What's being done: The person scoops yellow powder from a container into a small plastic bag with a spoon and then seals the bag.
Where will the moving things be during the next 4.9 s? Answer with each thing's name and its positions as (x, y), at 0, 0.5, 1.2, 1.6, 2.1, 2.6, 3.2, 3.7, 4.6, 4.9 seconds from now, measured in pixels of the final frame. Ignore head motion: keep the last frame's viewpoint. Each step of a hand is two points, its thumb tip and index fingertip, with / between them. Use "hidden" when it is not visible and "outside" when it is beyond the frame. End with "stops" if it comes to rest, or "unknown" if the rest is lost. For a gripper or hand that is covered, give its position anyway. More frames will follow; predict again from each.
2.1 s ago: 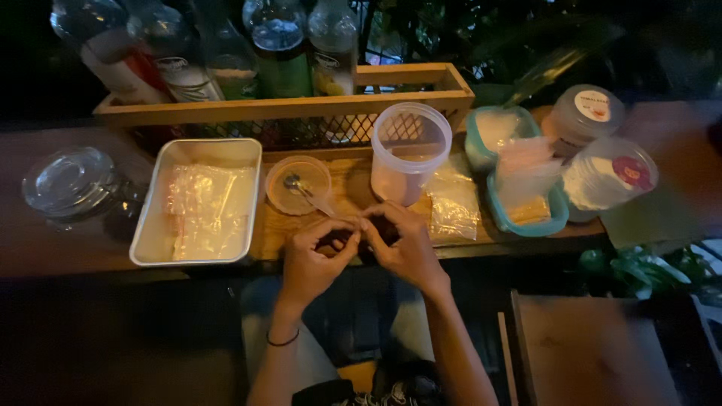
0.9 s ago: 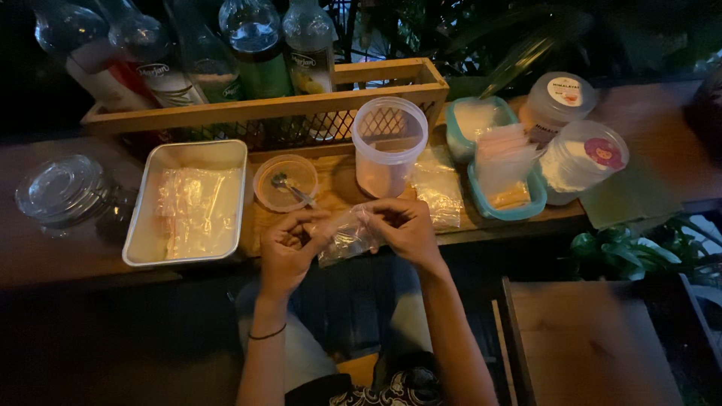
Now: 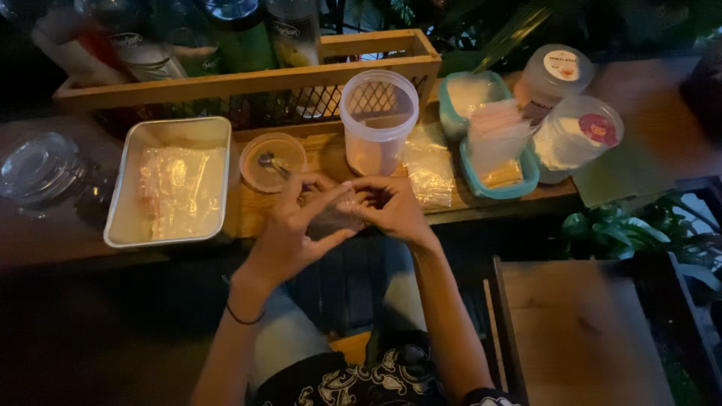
small clear plastic zip bag: (336, 214) (328, 219) (282, 232) (272, 231) (289, 218) (321, 179) (323, 179) (329, 182) (345, 195) (341, 198)
small metal spoon: (280, 169) (280, 169) (280, 169) (280, 167) (381, 100) (372, 113) (369, 103) (367, 95) (428, 137) (411, 170)
left hand: (349, 231)/(348, 186) (350, 239)/(342, 184) (316, 238)/(281, 205) (310, 242)/(272, 204) (326, 223)/(296, 188) (348, 184)/(334, 156) (353, 185)/(335, 156) (356, 190)/(339, 158) (370, 218)/(357, 171) (369, 218)/(358, 172)
right hand: (346, 210)/(345, 189) (343, 205)/(341, 198) (317, 200)/(312, 184) (300, 187)/(293, 175) (410, 124)/(408, 109) (373, 97)/(385, 118) (367, 113)/(383, 125) (372, 75)/(370, 83) (466, 106)/(456, 113) (440, 150)/(433, 152)

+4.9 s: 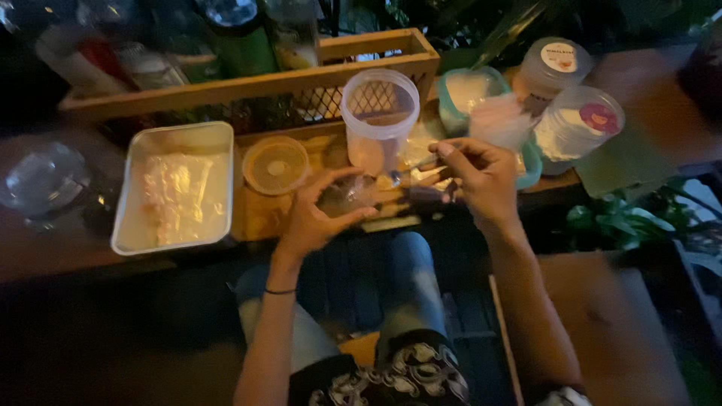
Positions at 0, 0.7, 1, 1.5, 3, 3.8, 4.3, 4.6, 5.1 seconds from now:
small clear plastic zip bag: (345, 196) (348, 201) (346, 202) (346, 199) (309, 191) (321, 184) (334, 187) (339, 190) (343, 195)
small metal spoon: (414, 166) (378, 176) (373, 178) (366, 183) hidden (363, 101) (391, 74) (406, 83) (397, 151)
left hand: (374, 215)/(361, 170) (379, 220)/(365, 174) (377, 218)/(364, 175) (376, 216)/(364, 173) (305, 181)/(312, 159) (336, 189)/(320, 158) (354, 198)/(337, 163) (361, 203)/(348, 167) (366, 209)/(355, 170)
right hand: (442, 145)/(435, 148) (394, 163)/(391, 164) (387, 168)/(383, 159) (377, 185)/(372, 174) (366, 103)/(394, 108) (368, 87)/(363, 81) (413, 41)/(407, 45) (446, 42)/(438, 44) (424, 124)/(414, 133)

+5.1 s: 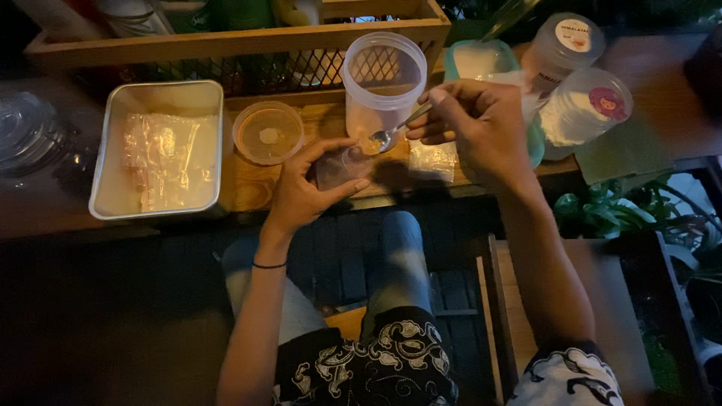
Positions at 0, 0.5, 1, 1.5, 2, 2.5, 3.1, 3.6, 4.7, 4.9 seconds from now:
small clear plastic zip bag: (341, 168) (340, 169) (339, 169) (343, 168) (339, 167) (335, 165) (335, 162) (332, 150) stops
small metal spoon: (403, 123) (381, 146) (373, 151) (368, 161) (379, 150) (413, 38) hidden hidden (381, 56) (393, 43)
left hand: (364, 184)/(356, 142) (370, 186)/(358, 143) (371, 188)/(358, 144) (364, 186)/(357, 142) (369, 186)/(356, 142) (358, 177)/(348, 140) (357, 174)/(347, 138) (356, 163)/(344, 131) (356, 165)/(347, 133) (359, 166)/(351, 134)
right hand: (433, 96)/(422, 105) (402, 120)/(395, 125) (383, 142)/(375, 141) (374, 173)/(365, 167) (394, 153)/(385, 144) (427, 21)/(420, 17) (380, 66)/(404, 69) (375, 72)/(396, 69) (382, 35)/(377, 41) (403, 11)/(396, 23)

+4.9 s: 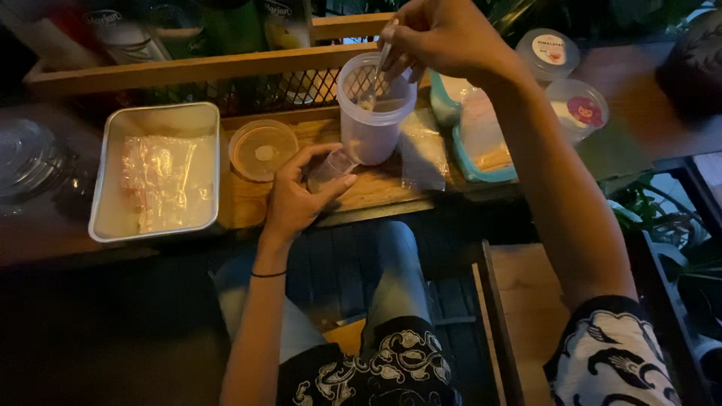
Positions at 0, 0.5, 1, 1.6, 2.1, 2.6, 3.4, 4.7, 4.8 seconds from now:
small clear plastic zip bag: (331, 169) (327, 167) (325, 166) (325, 166) (325, 169) (336, 178) (336, 183) (322, 170) (320, 168)
small metal spoon: (381, 63) (372, 91) hidden hidden (383, 76) (405, 94) (374, 167) (400, 102) (398, 74)
left hand: (353, 179)/(344, 149) (349, 176)/(336, 145) (349, 173)/(334, 144) (350, 174)/(335, 144) (350, 175)/(336, 145) (362, 192)/(349, 155) (367, 201)/(354, 160) (347, 177)/(333, 149) (344, 174)/(329, 147)
right hand: (389, 34)/(383, 44) (378, 73)/(372, 71) (364, 93)/(384, 93) (356, 92)/(357, 97) (410, 40)/(404, 35) (435, 66)/(424, 71) (394, 156)/(386, 149) (453, 92)/(437, 86) (437, 52)/(421, 49)

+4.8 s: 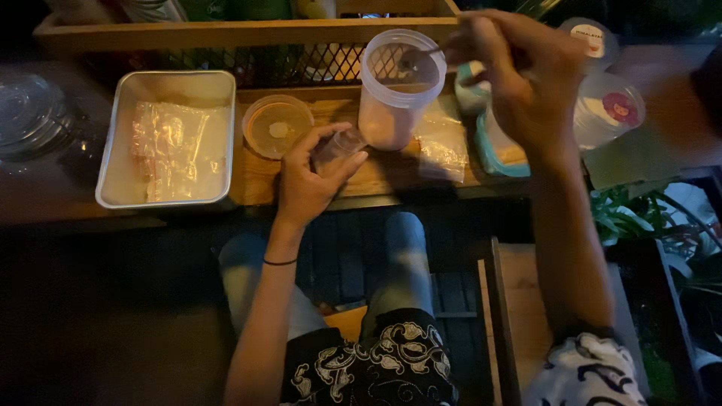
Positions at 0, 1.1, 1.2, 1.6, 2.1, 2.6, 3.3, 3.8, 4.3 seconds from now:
small clear plastic zip bag: (338, 149) (338, 147) (338, 149) (341, 153) (353, 162) (357, 166) (353, 165) (354, 165) (348, 151)
small metal spoon: (434, 51) hidden hidden (405, 47) (448, 60) (413, 138) (388, 149) (383, 156) (403, 138)
left hand: (363, 157)/(349, 127) (361, 154)/(347, 127) (362, 154)/(348, 127) (365, 162)/(352, 131) (377, 179)/(371, 140) (385, 186)/(378, 142) (384, 186)/(375, 144) (379, 184)/(375, 146) (353, 146)/(365, 134)
right hand: (482, 28)/(462, 24) (383, 75)/(383, 96) (385, 73)/(388, 88) (421, 9)/(411, 19) (495, 16)/(479, 18) (443, 104)/(433, 110) (397, 137)/(388, 130) (398, 162)/(390, 156) (447, 145)/(439, 136)

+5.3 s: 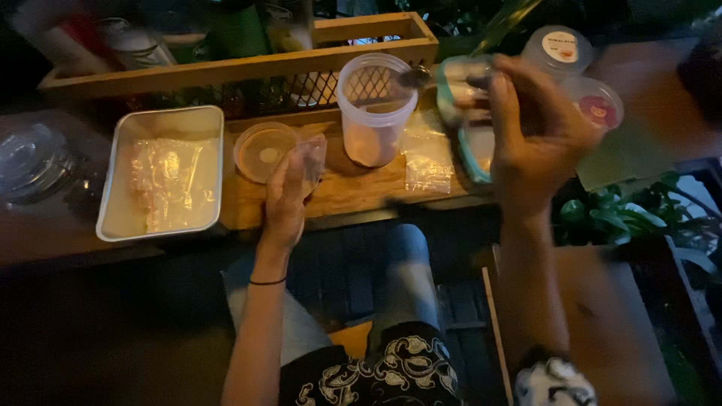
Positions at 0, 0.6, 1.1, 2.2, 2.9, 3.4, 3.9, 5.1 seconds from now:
small clear plastic zip bag: (311, 162) (323, 161) (328, 169) (331, 176) (332, 184) (327, 182) (288, 175) (285, 171)
small metal spoon: (443, 78) hidden hidden (408, 69) (372, 158) (366, 161) (366, 145) (321, 198)
left hand: (295, 160)/(318, 142) (337, 165)/(333, 137) (353, 181)/(335, 143) (357, 186)/(338, 149) (364, 191)/(340, 151) (357, 188)/(333, 147) (291, 168)/(295, 144) (250, 159)/(274, 135)
right hand: (498, 84)/(499, 65) (360, 95)/(376, 106) (369, 94)/(379, 94) (445, 34)/(439, 39) (389, 151)/(383, 139) (396, 155)/(387, 141) (399, 151)/(395, 141) (327, 201)/(324, 185)

